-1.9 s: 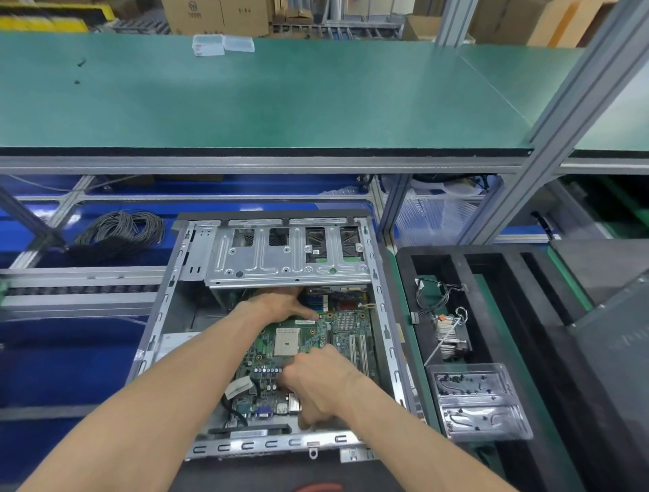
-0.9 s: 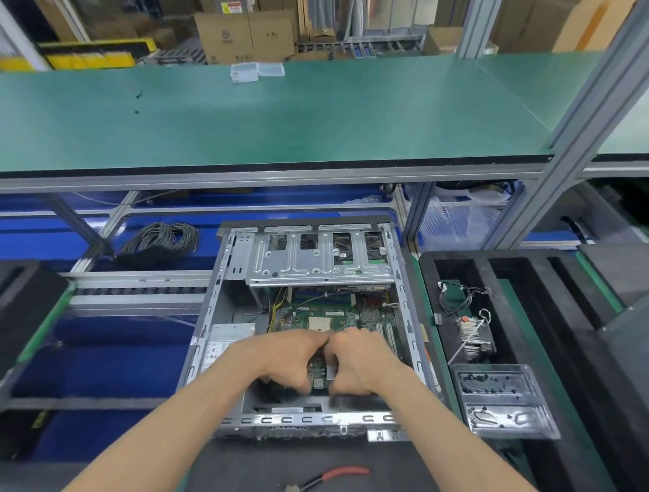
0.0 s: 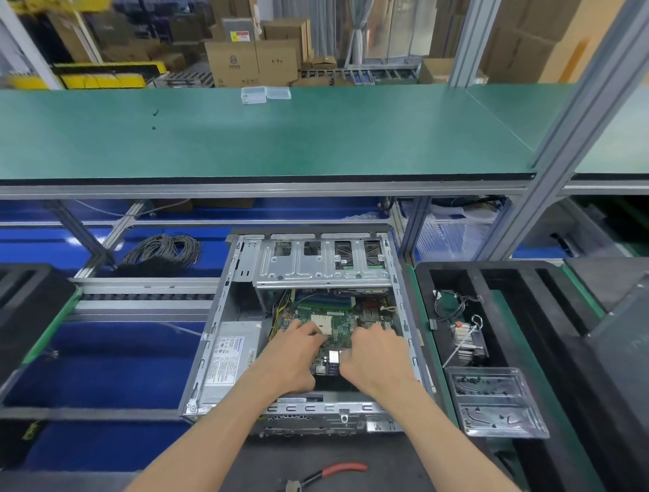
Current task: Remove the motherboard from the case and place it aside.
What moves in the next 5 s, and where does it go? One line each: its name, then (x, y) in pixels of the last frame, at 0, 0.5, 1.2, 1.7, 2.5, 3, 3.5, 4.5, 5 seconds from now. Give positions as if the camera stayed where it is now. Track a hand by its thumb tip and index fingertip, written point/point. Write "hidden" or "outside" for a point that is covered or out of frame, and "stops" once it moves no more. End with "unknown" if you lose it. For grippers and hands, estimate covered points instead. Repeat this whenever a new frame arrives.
green motherboard: (335, 332) (332, 330) (330, 331) (328, 333) (325, 335) (325, 336) (325, 334) (325, 320) (313, 316)
left hand: (302, 371)/(325, 330) (303, 368)/(316, 339) (297, 358)/(301, 356) (289, 354)/(298, 354) (292, 354)/(294, 359) (300, 354)/(300, 357) (292, 384)/(296, 361) (277, 332)/(304, 307) (265, 318)/(295, 298)
right hand: (350, 350)/(359, 354) (333, 375)/(335, 333) (342, 370)/(334, 358) (345, 371)/(335, 360) (347, 369)/(334, 357) (347, 370)/(332, 357) (344, 371)/(333, 353) (359, 355)/(343, 311) (349, 332)/(330, 297)

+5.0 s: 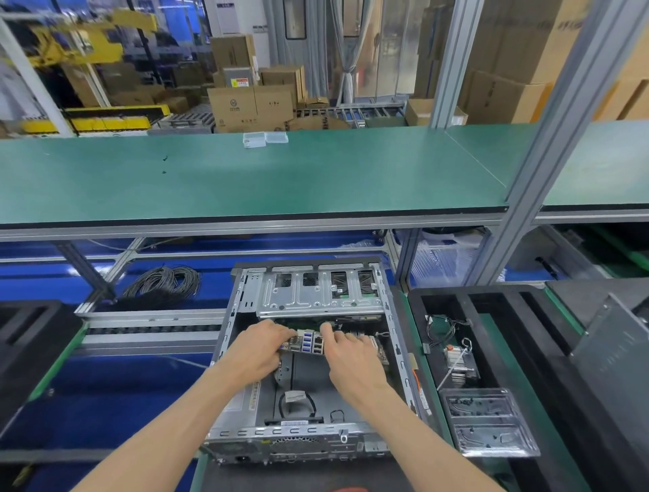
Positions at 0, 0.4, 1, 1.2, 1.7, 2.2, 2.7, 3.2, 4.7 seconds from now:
green motherboard: (312, 343) (311, 343) (301, 348) (304, 351) (318, 330) (332, 335) (334, 340) (334, 341) (539, 326)
left hand: (268, 346)/(296, 326) (266, 346)/(295, 336) (252, 351)/(281, 337) (265, 357)/(280, 341) (277, 347)/(271, 327) (280, 314)/(291, 332) (283, 327)/(294, 329) (255, 322)/(269, 330) (468, 281)/(494, 300)
right hand: (346, 356)/(328, 324) (345, 358)/(328, 326) (330, 366)/(315, 333) (337, 367)/(320, 332) (348, 327)/(331, 300) (366, 334)/(340, 296) (366, 340)/(345, 310) (365, 339)/(344, 305) (576, 354)/(587, 324)

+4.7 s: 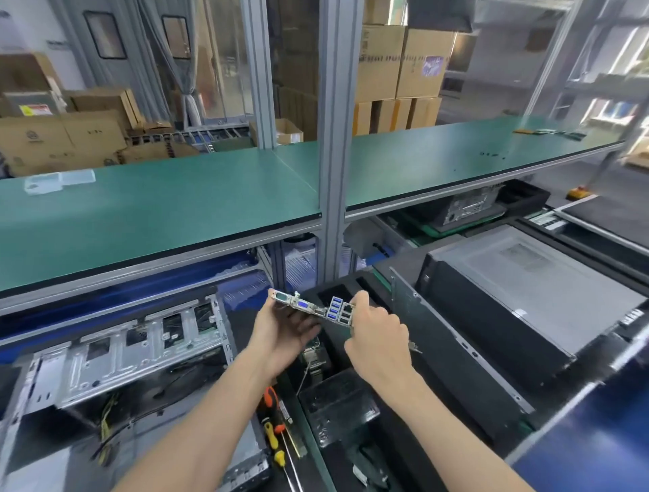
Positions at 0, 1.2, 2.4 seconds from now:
green motherboard: (335, 314) (370, 327) (389, 337)
left hand: (281, 292)/(304, 303) (362, 303)/(364, 307) (396, 302)/(363, 289)
right hand: (358, 330)/(359, 303) (378, 339)/(387, 330) (406, 348)/(408, 314)

